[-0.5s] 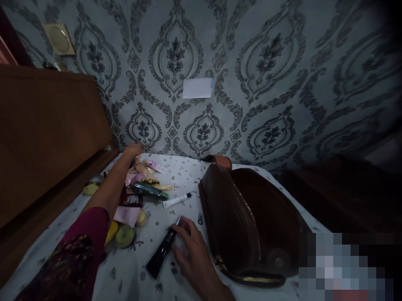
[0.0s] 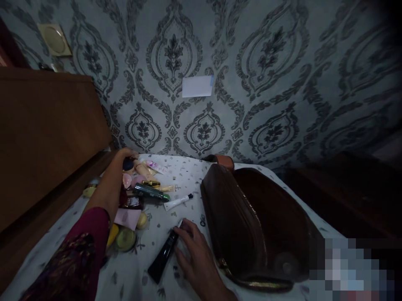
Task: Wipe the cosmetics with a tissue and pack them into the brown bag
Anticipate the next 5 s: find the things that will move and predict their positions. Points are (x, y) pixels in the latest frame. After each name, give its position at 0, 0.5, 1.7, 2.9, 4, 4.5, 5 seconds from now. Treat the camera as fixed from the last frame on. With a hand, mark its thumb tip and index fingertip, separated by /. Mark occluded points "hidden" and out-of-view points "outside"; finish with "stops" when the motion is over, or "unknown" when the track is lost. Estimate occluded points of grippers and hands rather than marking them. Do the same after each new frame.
black tube: (164, 254) (163, 253) (158, 221) (155, 256) (146, 232) (143, 234) (143, 235)
wide glass jar with gold lid: (89, 191) (89, 191) (89, 191) (89, 191) (75, 212) (63, 224) (63, 224)
small glass jar with gold lid: (108, 186) (108, 186) (108, 186) (108, 186) (108, 186) (100, 188) (93, 191)
slim white tube with black cap: (178, 201) (178, 201) (178, 201) (164, 203) (160, 205) stops
right hand: (179, 248)/(172, 229) (178, 248)/(172, 229) (182, 248)/(177, 244) (175, 256)/(168, 235) (158, 228)/(156, 215) stops

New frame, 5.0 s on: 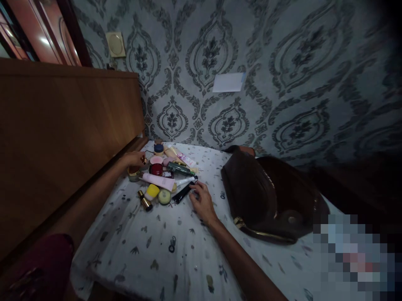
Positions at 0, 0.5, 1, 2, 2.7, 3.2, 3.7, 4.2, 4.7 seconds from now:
large pink tube: (158, 181) (158, 181) (158, 181) (157, 181) (162, 172) (185, 185) (187, 202) (177, 209) (177, 209)
left hand: (144, 166)/(144, 160) (166, 164)/(169, 158) (192, 178)/(188, 174) (154, 174)/(151, 172) (158, 180)/(159, 169) (183, 194)/(185, 183) (181, 209)/(183, 204) (167, 175)/(171, 170) (178, 168)/(177, 171)
right hand: (190, 193)/(188, 187) (191, 193)/(188, 187) (192, 194)/(188, 186) (191, 193)/(188, 186) (191, 194)/(188, 187) (192, 194)/(189, 187) (203, 186)/(197, 183) (192, 194)/(187, 188) (193, 193)/(188, 189)

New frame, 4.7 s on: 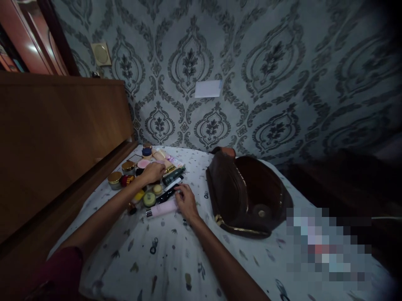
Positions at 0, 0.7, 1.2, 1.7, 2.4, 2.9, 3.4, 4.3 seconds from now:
left hand: (163, 169)/(163, 172) (150, 156)/(145, 159) unknown
right hand: (176, 193)/(173, 189) (178, 193)/(173, 190) (177, 193)/(173, 190) (177, 194)/(172, 190) (182, 192)/(179, 188) (190, 192)/(185, 191) (167, 199)/(164, 196) (171, 198)/(168, 194)

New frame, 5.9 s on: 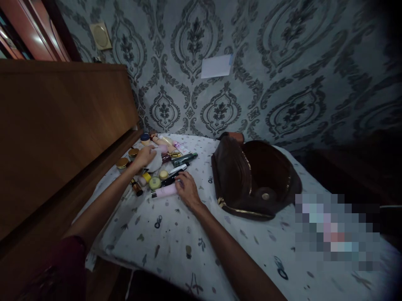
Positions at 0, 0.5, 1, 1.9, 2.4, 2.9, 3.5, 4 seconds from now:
white tissue: (156, 158) (163, 163) (159, 167) (150, 175) (144, 172) (137, 175) (138, 165) (136, 170)
left hand: (154, 153)/(155, 151) (160, 170)/(161, 160) (178, 163)/(178, 158) (152, 173)/(152, 167) (148, 172)/(151, 162) (145, 161)/(147, 158) (141, 157)/(145, 153) (133, 171)/(138, 162)
right hand: (177, 182)/(173, 179) (177, 182)/(173, 179) (177, 182)/(173, 179) (161, 199)/(161, 188) (162, 197)/(163, 188) (162, 197)/(163, 188) (162, 197)/(163, 188) (164, 193)/(164, 186)

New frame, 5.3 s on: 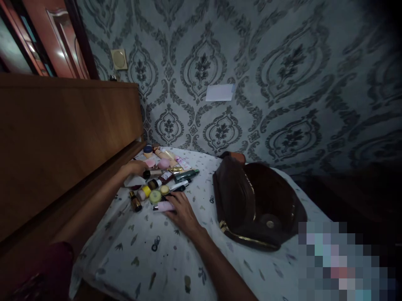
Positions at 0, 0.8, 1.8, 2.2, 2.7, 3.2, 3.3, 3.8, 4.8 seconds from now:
white tissue: (135, 180) (155, 167) (163, 163) (170, 157) (156, 150) (140, 142) (143, 140) (147, 142) (145, 195)
round red jar: (156, 149) (156, 149) (156, 149) (156, 149) (156, 149) (156, 149) (157, 149) (157, 150) (156, 198)
left hand: (143, 175)/(148, 171) (163, 160)/(163, 152) (167, 159)/(167, 152) (171, 163)/(170, 157) (156, 138)/(156, 138) (155, 139)/(155, 139) (160, 141)/(157, 141) (164, 146)/(160, 144) (154, 198)/(159, 188)
right hand: (164, 211)/(164, 198) (163, 211)/(165, 202) (164, 210)/(165, 200) (164, 209)/(165, 200) (163, 209)/(165, 200) (166, 209)/(166, 200) (165, 209)/(166, 200) (165, 208)/(167, 198) (181, 163)/(182, 160)

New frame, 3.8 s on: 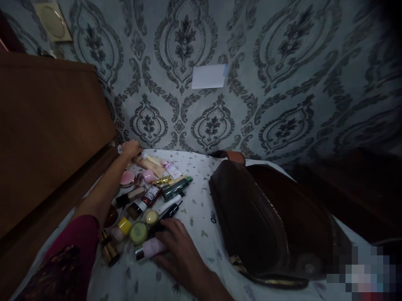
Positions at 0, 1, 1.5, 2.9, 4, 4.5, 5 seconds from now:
white tissue: (120, 149) (116, 254) (116, 268) (77, 285) hidden hidden hidden
round red jar: (136, 157) (135, 253) (138, 264) (90, 235) (178, 283) hidden hidden
left hand: (144, 151)/(139, 148) (130, 259)/(138, 232) (133, 279)/(141, 245) (63, 232)/(96, 214) (137, 295)/(146, 283) outside/(208, 295) outside/(175, 241)
right hand: (152, 257)/(154, 239) (167, 174)/(169, 169) (171, 170)/(170, 165) (168, 244)/(160, 232) (186, 254)/(169, 266) (179, 261)/(175, 270) unknown

